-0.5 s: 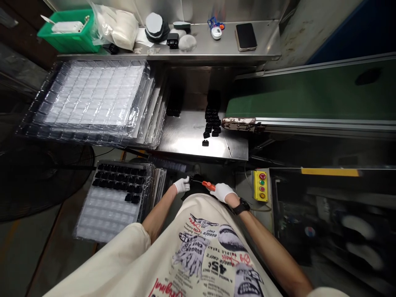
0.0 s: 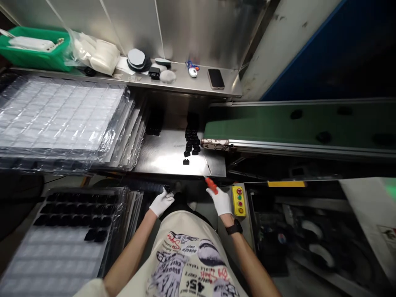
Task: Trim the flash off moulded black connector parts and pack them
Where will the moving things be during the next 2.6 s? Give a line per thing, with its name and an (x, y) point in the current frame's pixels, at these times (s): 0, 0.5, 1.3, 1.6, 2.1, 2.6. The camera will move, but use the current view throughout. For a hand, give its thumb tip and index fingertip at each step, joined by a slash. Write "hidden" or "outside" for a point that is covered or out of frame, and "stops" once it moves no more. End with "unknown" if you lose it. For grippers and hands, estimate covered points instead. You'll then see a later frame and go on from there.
orange air blow gun: (211, 185) (221, 152) stops
black connector part: (169, 190) (169, 159) (170, 146) (171, 145) (169, 141) (157, 137)
left hand: (171, 187)/(170, 190) (169, 158)/(166, 161) (149, 125)/(162, 137) (151, 127)/(164, 138) (170, 137)/(168, 143) (151, 133)/(152, 145)

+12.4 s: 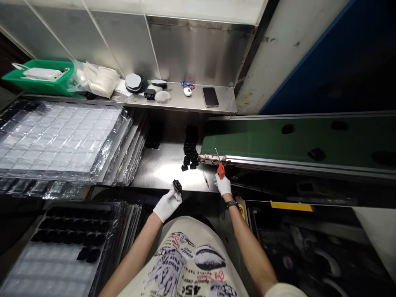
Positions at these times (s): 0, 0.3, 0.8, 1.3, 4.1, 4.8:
black connector part: (177, 186) (182, 180) (180, 169) (166, 174) hidden hidden
black connector part: (317, 153) (317, 153) (317, 153) hidden (317, 144) (273, 167)
left hand: (178, 185)/(177, 187) (184, 179)/(182, 181) (182, 167)/(182, 171) (144, 150)/(153, 163) (238, 158)/(235, 162) (287, 128)/(284, 121)
right hand: (218, 174)/(219, 176) (196, 187)/(198, 176) (184, 169)/(184, 160) (157, 172)/(164, 165) (316, 141)/(321, 146) (263, 168)/(256, 169)

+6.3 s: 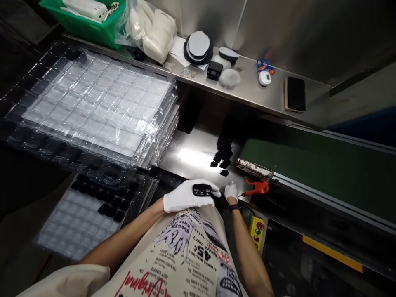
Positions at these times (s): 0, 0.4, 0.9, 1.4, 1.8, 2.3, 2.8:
slim trimming knife: hidden (211, 200) (201, 208) (202, 202) (207, 211) (209, 212) (212, 205)
black connector part: (202, 190) (200, 200) (198, 202) (198, 196) (200, 204) (201, 204) (205, 197)
left hand: (216, 202)/(219, 191) (210, 221)/(215, 200) (206, 225)/(213, 204) (205, 212)/(209, 200) (208, 228)/(212, 209) (207, 227)/(212, 209) (214, 216)/(216, 204)

